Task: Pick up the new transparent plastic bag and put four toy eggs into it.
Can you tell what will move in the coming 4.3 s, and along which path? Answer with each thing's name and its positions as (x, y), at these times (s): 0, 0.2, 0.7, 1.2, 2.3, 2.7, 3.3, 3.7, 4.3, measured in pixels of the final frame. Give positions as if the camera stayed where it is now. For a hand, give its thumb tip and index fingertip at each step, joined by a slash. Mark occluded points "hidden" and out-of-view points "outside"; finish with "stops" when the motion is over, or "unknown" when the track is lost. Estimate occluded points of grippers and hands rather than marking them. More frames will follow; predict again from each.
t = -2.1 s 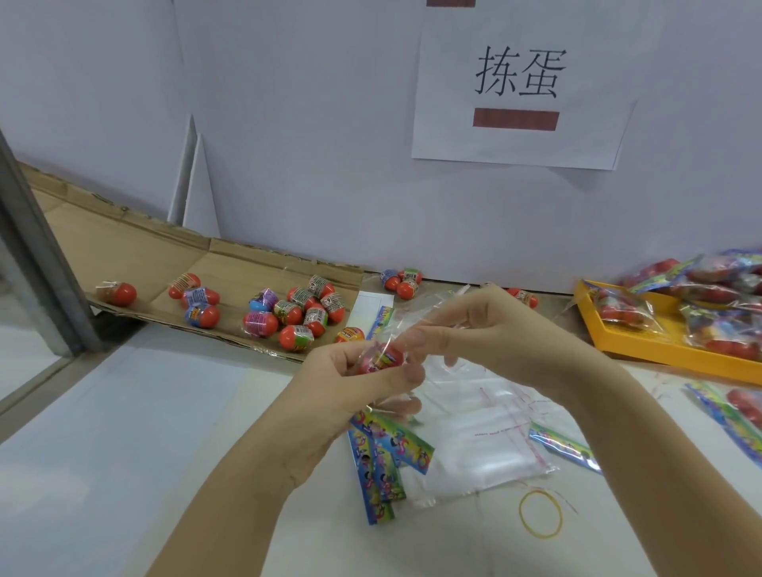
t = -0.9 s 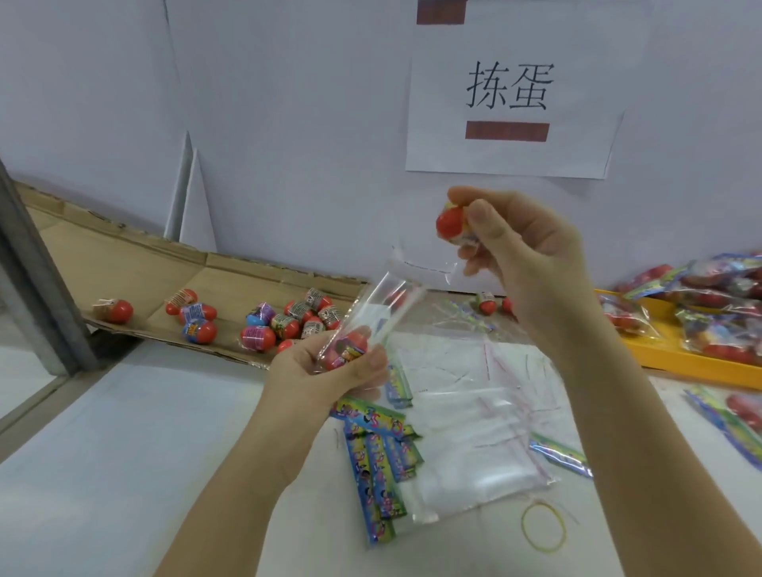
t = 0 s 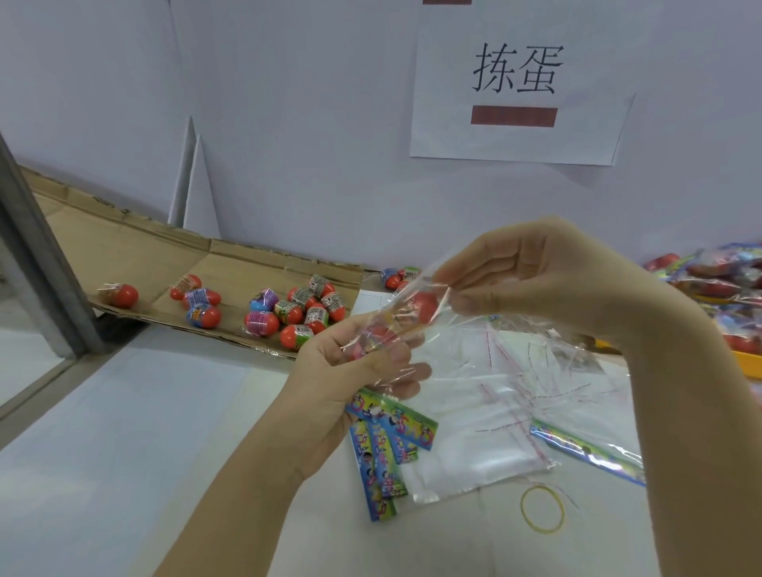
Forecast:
transparent plastic bag with colorful header: (399, 345) (401, 348) (392, 344) (390, 342) (376, 331) (377, 329) (364, 325) (384, 330) (393, 339)
red toy egg with magenta wrapper: (369, 341) (365, 343) (360, 341) (363, 336) (368, 318) (365, 312) (359, 312) (377, 320) (376, 327)
red toy egg with orange wrapper: (416, 310) (407, 311) (410, 321) (410, 334) (402, 338) (396, 333) (394, 335) (404, 352) (402, 358)
left hand: (407, 359)/(417, 323) (405, 356)/(414, 322) (394, 349)/(404, 314) (399, 339)/(403, 309) (386, 335)/(383, 314) (350, 313)/(379, 298) (378, 328)/(383, 301) (395, 340)/(384, 300) (401, 346)/(403, 320)
right hand: (460, 317)/(433, 284) (432, 296)/(423, 284) (433, 312)/(445, 266) (415, 322)/(405, 282) (408, 351)/(391, 284) (406, 336)/(405, 261) (405, 260)/(413, 236) (435, 201)/(406, 240) (458, 201)/(400, 264)

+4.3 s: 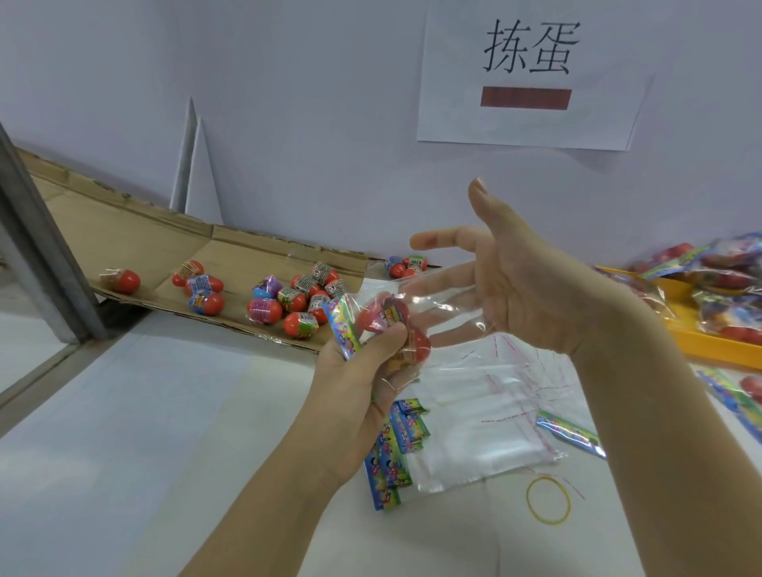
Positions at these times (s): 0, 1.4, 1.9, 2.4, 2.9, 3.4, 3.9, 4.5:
transparent plastic bag with colorful header: (399, 327) (347, 293) (348, 315) (335, 317) (304, 314) (337, 315) (345, 319) (363, 339)
red toy egg with magenta wrapper: (381, 315) (329, 288) (331, 310) (311, 316) (311, 314) (311, 313) (337, 314) (362, 329)
red toy egg with orange wrapper: (408, 347) (342, 320) (370, 343) (350, 347) (315, 337) (345, 330) (365, 329) (396, 346)
red toy egg with pink wrapper: hidden (425, 233) (389, 279) (364, 288) (324, 292) (345, 284) (376, 279) (384, 284)
left hand: (407, 335)/(409, 308) (333, 287)/(353, 276) (368, 303)/(378, 288) (358, 305)/(365, 292) (315, 281)/(326, 272) (322, 283)/(348, 272) (341, 294)/(348, 277) (287, 274)/(363, 282)
right hand: (469, 184)/(407, 250) (408, 243)/(418, 194) (375, 300)/(401, 263) (376, 300)/(375, 281) (333, 285)/(332, 262) (357, 278)/(355, 258) (404, 272)/(388, 273) (400, 283)/(394, 276)

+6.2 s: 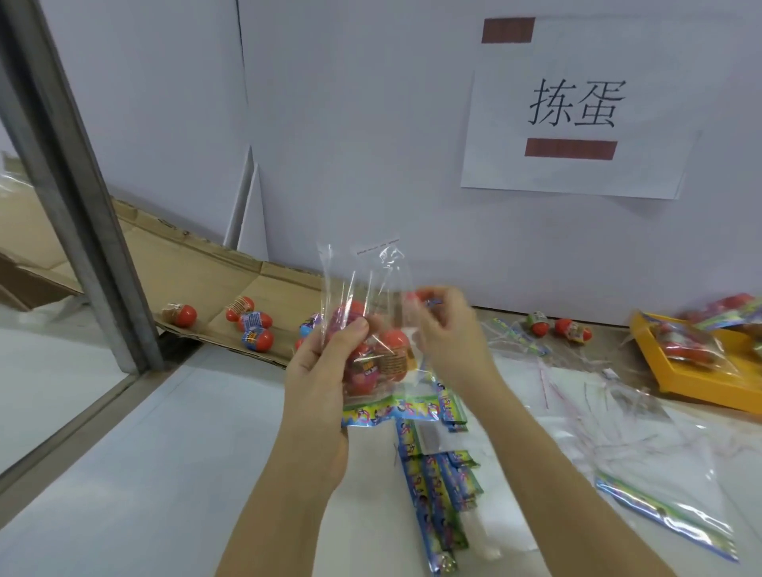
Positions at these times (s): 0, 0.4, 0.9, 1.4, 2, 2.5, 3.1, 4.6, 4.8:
transparent plastic bag with colorful header: (371, 335) (412, 353) (433, 356) (419, 349) (410, 371) (412, 383) (421, 410) (370, 386) (376, 387)
red toy egg with magenta wrapper: (363, 372) (398, 392) (414, 398) (407, 384) (401, 403) (408, 414) (411, 434) (364, 413) (370, 415)
red toy egg with orange wrapper: (393, 355) (425, 376) (445, 383) (440, 373) (437, 391) (443, 402) (440, 426) (395, 403) (400, 405)
red toy egg with pink wrapper: (348, 319) (390, 338) (407, 343) (391, 334) (385, 365) (383, 374) (406, 385) (343, 375) (350, 376)
red toy egg with green wrapper: (424, 303) (438, 256) (452, 327) (441, 340) (429, 350) (426, 359) (433, 388) (378, 366) (384, 365)
left hand: (371, 329)/(377, 317) (418, 351)/(409, 322) (433, 361)/(433, 328) (427, 347)/(416, 316) (399, 335)/(395, 331) (357, 324)/(342, 294) (392, 334)/(381, 299) (318, 329)/(324, 308) (324, 329)/(329, 308)
right hand: (399, 299)/(403, 297) (445, 236)/(445, 231) (449, 290)/(433, 281) (411, 317)/(407, 311) (402, 305)/(409, 321) (405, 292)/(418, 271) (386, 298)/(382, 300) (514, 377)/(494, 378) (568, 358)/(563, 362)

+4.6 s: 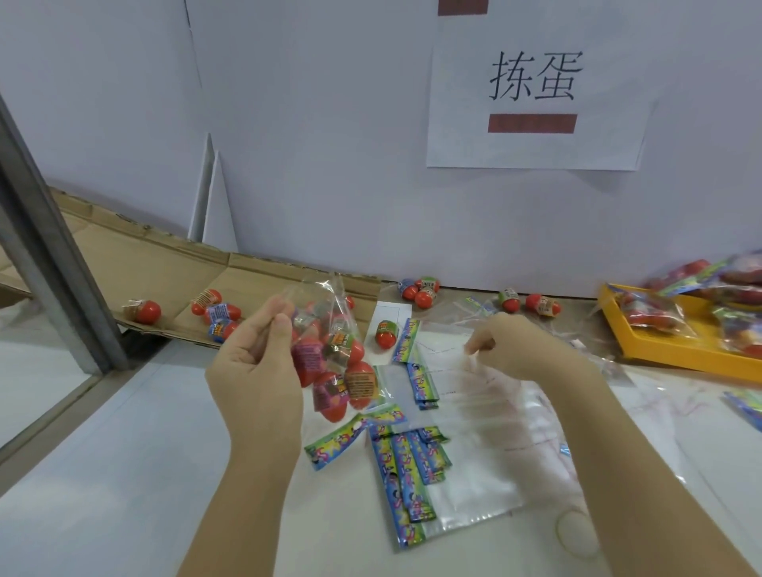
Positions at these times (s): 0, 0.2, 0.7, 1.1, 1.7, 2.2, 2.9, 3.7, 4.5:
transparent plastic bag with colorful header: (336, 369) (341, 370) (384, 374) (387, 356) (367, 349) (369, 329) (372, 342) (380, 350) (377, 360)
red toy egg with magenta wrapper: (330, 396) (336, 397) (372, 394) (379, 382) (359, 376) (366, 351) (368, 357) (379, 364) (372, 370)
red toy egg with orange wrapper: (361, 384) (366, 385) (407, 386) (413, 373) (394, 366) (400, 341) (401, 344) (411, 350) (408, 355)
red toy egg with pink wrapper: (307, 359) (313, 360) (352, 353) (353, 343) (339, 335) (339, 314) (337, 323) (344, 331) (340, 335)
red toy egg with green wrapper: (343, 349) (348, 347) (395, 339) (396, 329) (380, 329) (381, 306) (375, 310) (383, 316) (380, 319)
left hand: (279, 315)/(283, 293) (286, 315)/(288, 292) (328, 309)/(327, 280) (331, 311)/(344, 308) (304, 306)/(324, 294) (325, 309)/(336, 301) (304, 306)/(314, 302) (319, 315)/(345, 299) (315, 317)/(349, 307)
right hand: (485, 352)/(466, 355) (535, 330)/(530, 334) (351, 307)/(348, 315) (361, 281)/(362, 292) (373, 302)/(373, 306) (390, 281)/(391, 283) (391, 285)/(393, 285) (390, 291)/(384, 282) (402, 299)/(396, 289)

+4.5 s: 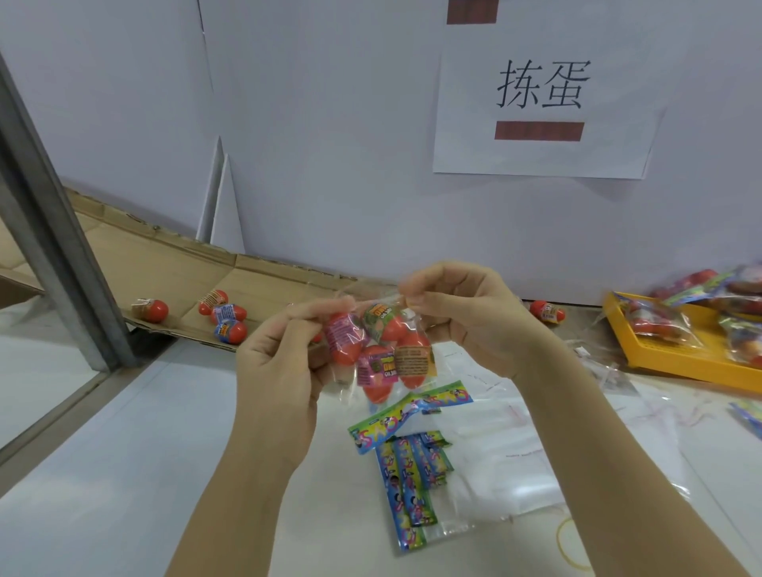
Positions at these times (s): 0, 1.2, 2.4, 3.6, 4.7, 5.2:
transparent plastic bag with colorful header: (381, 363) (410, 358) (398, 320) (420, 321) (384, 320) (393, 308)
red toy egg with magenta wrapper: (376, 374) (400, 378) (400, 338) (425, 336) (396, 344) (406, 323)
red toy egg with orange wrapper: (412, 359) (430, 354) (431, 314) (455, 310) (416, 312) (429, 302)
red toy egg with pink wrapper: (345, 338) (366, 336) (365, 313) (393, 317) (339, 331) (360, 301)
red toy egg with green wrapper: (385, 322) (398, 325) (396, 289) (422, 288) (371, 297) (393, 280)
left hand: (320, 319)/(355, 310) (392, 360)/(373, 357) (340, 313)/(361, 326) (340, 317)/(356, 318) (383, 334)/(374, 307) (370, 319)/(380, 303)
right hand: (407, 303)/(401, 293) (424, 297)/(429, 297) (412, 255)/(403, 283) (433, 240)/(425, 268) (404, 275)/(398, 289) (406, 262)/(394, 291)

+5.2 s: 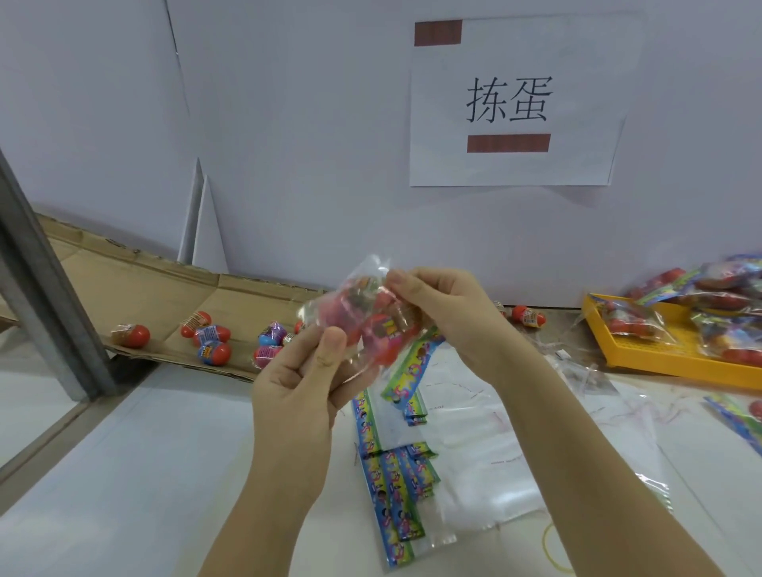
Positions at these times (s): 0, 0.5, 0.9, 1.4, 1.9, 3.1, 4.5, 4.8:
transparent plastic bag with colorful header: (369, 324) (344, 311) (332, 310) (335, 317) (341, 309) (326, 328) (328, 300) (328, 302)
red toy egg with magenta wrapper: (383, 338) (350, 329) (344, 313) (336, 295) (333, 302) (305, 328) (314, 291) (314, 289)
red toy egg with orange wrapper: (405, 316) (377, 308) (371, 315) (364, 322) (370, 318) (347, 312) (353, 276) (353, 275)
red toy egg with pink wrapper: (337, 319) (312, 310) (307, 312) (302, 315) (304, 334) (341, 365) (338, 332) (338, 330)
red toy egg with green wrapper: (368, 296) (339, 284) (310, 311) (329, 341) (348, 352) hidden (370, 311) (369, 309)
left hand: (347, 336)/(357, 320) (336, 350)/(330, 326) (250, 313)/(338, 320) (325, 343)/(345, 325) (331, 342)/(338, 328) (331, 346)/(334, 330) (319, 339)/(329, 335) (326, 344)/(332, 332)
right hand: (380, 279)/(371, 306) (372, 305)/(367, 287) (365, 313)/(342, 291) (346, 288)/(354, 304) (348, 301)/(346, 295) (345, 340)/(346, 349) (352, 328)/(353, 331) (352, 327)/(352, 333)

